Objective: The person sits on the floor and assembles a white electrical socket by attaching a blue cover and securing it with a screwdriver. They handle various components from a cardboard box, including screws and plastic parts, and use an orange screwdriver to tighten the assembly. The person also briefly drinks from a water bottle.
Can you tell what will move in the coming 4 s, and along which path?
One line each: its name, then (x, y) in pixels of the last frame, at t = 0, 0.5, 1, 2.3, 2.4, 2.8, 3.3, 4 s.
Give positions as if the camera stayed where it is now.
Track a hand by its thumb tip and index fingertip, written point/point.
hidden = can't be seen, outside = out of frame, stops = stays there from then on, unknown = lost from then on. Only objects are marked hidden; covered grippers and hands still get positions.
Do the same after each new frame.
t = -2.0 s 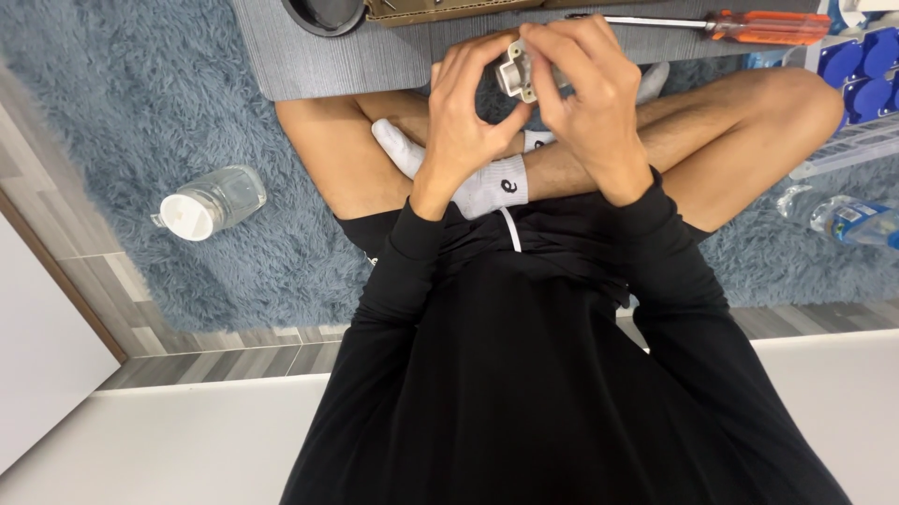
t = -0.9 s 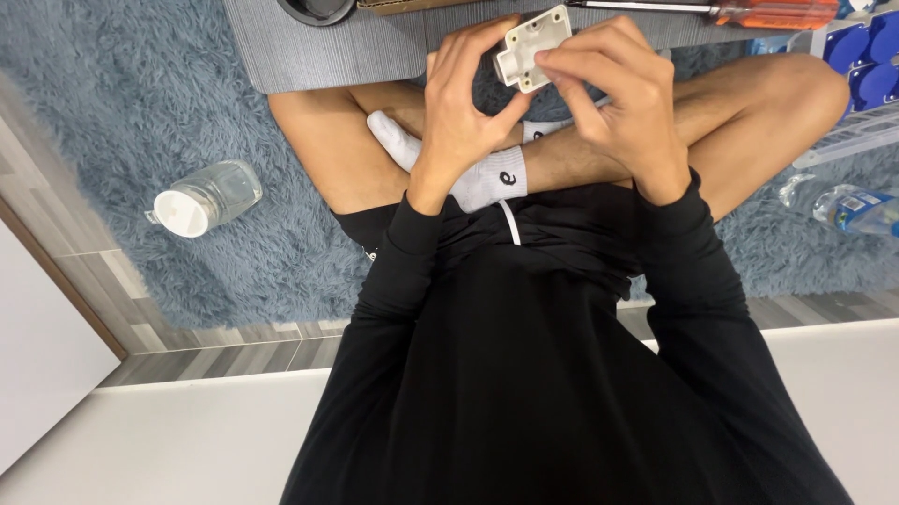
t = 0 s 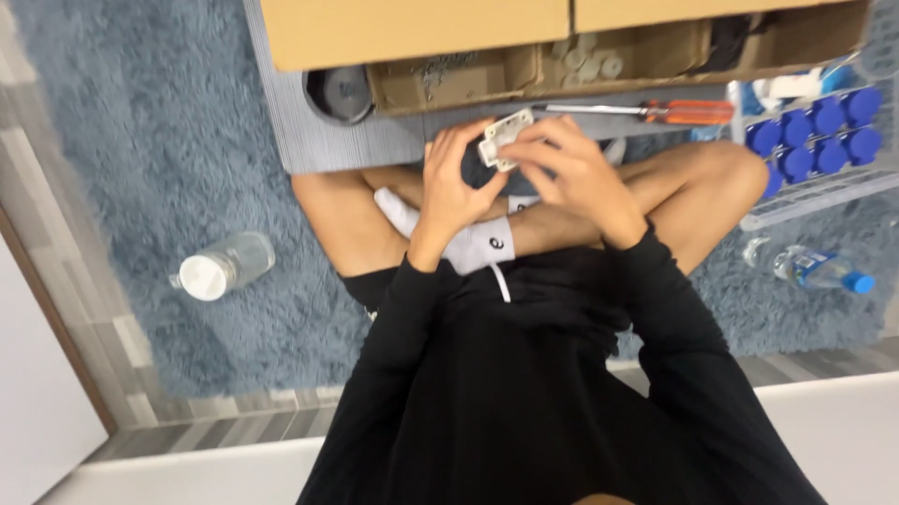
white plastic socket housing: (507, 140) (506, 142) (492, 167) (508, 186) (511, 174) (524, 181) (516, 183) (514, 173)
left hand: (509, 168)/(492, 122) (511, 171)/(491, 126) (499, 190)/(462, 127) (520, 212)/(497, 147) (520, 210)/(501, 150) (506, 212)/(495, 141) (509, 212)/(491, 146) (513, 209)/(495, 151)
right hand: (517, 156)/(505, 155) (534, 145)/(523, 143) (537, 142)/(525, 136) (520, 218)/(535, 138) (513, 210)/(537, 137) (506, 208)/(552, 140) (507, 207)/(543, 160) (523, 216)/(542, 150)

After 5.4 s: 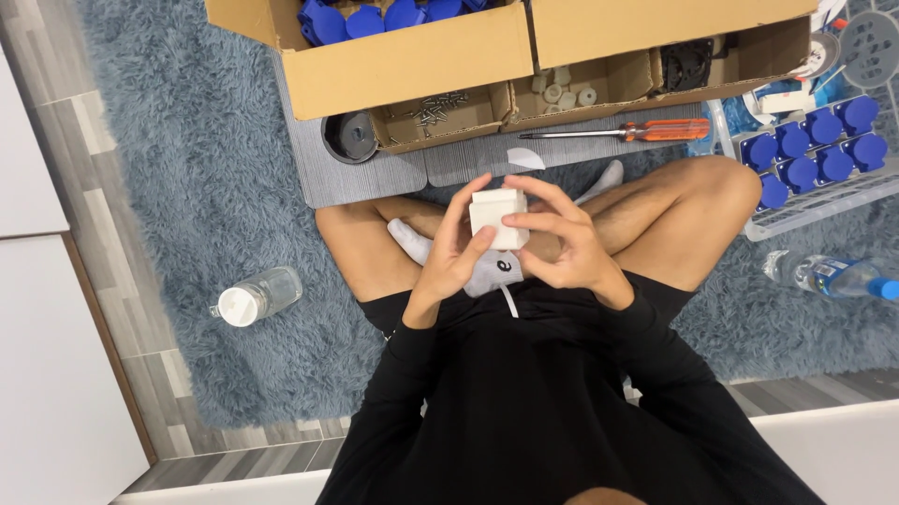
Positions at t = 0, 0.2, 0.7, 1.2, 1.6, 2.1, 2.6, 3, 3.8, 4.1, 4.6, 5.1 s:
left hand: (489, 229)/(483, 174) (501, 237)/(484, 178) (504, 241)/(483, 171) (511, 251)/(490, 188) (496, 237)/(483, 178) (509, 247)/(493, 189) (510, 248)/(491, 189) (518, 252)/(488, 186) (512, 247)/(499, 196) (511, 249)/(491, 183) (502, 233)/(488, 183) (509, 240)/(488, 179)
right hand: (507, 249)/(501, 216) (512, 253)/(514, 181) (511, 244)/(512, 185) (529, 235)/(523, 172) (515, 245)/(523, 180) (525, 229)/(522, 175) (526, 245)/(512, 193) (528, 222)/(520, 172) (534, 224)/(519, 167) (516, 232)/(525, 167) (513, 240)/(520, 170) (526, 224)/(521, 174)

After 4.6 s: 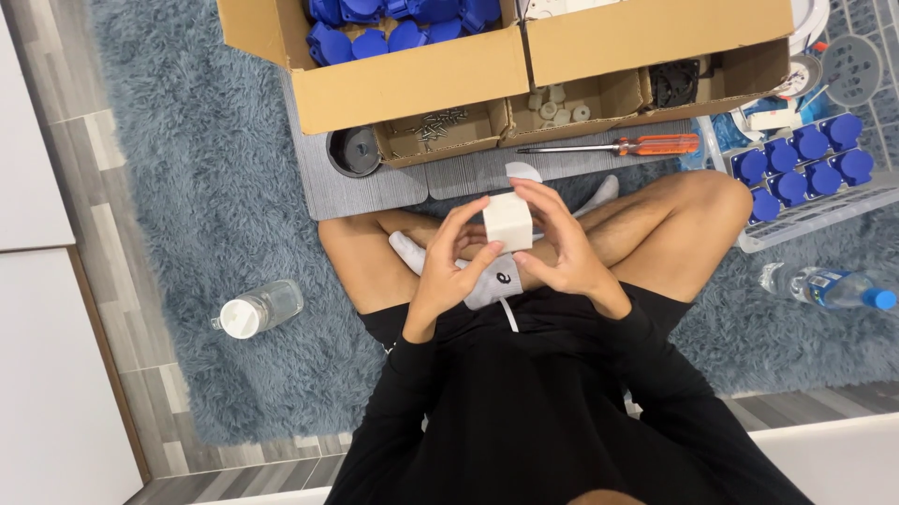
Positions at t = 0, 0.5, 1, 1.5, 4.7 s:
left hand: (500, 246)/(487, 198) (507, 253)/(486, 194) (512, 257)/(495, 205) (514, 262)/(488, 194) (490, 256)/(487, 236)
right hand: (511, 254)/(517, 186) (523, 238)/(519, 191) (532, 226)/(518, 186) (524, 240)/(524, 189) unknown

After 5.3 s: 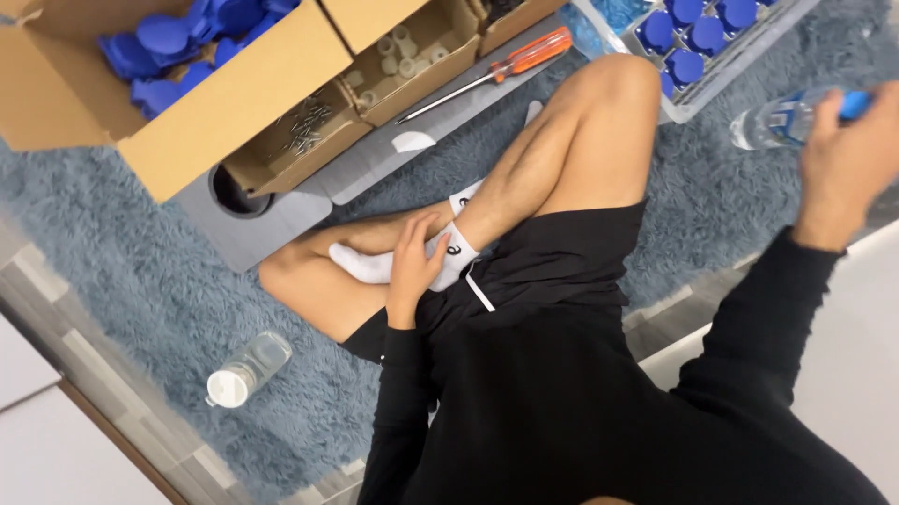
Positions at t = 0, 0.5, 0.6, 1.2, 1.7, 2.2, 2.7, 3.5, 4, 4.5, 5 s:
water bottle with blue label: (794, 121) (530, 153) (487, 178) (448, 238) (446, 239) (455, 249) (340, 361) hidden hidden outside (389, 343)
small blue bottle cap: (854, 105) (577, 146) (517, 169) (466, 229) (458, 234) (485, 224) (577, 107) hidden hidden (586, 111) (530, 240)
left hand: (447, 233)/(438, 214) (518, 216)/(470, 157) (519, 211)/(463, 149) (480, 258)/(453, 205) (478, 257)/(451, 201) (490, 275)/(471, 204) (403, 284)/(387, 207) unknown
right hand: (836, 94)/(857, 108) (563, 133)/(598, 130) (501, 164)/(534, 148) (476, 251)/(443, 255) (475, 243)/(474, 251) (531, 187)/(513, 237) (588, 117)/(603, 91) (589, 103)/(603, 84) (586, 83)/(593, 59) (590, 104)/(590, 78) (570, 210)/(561, 176)

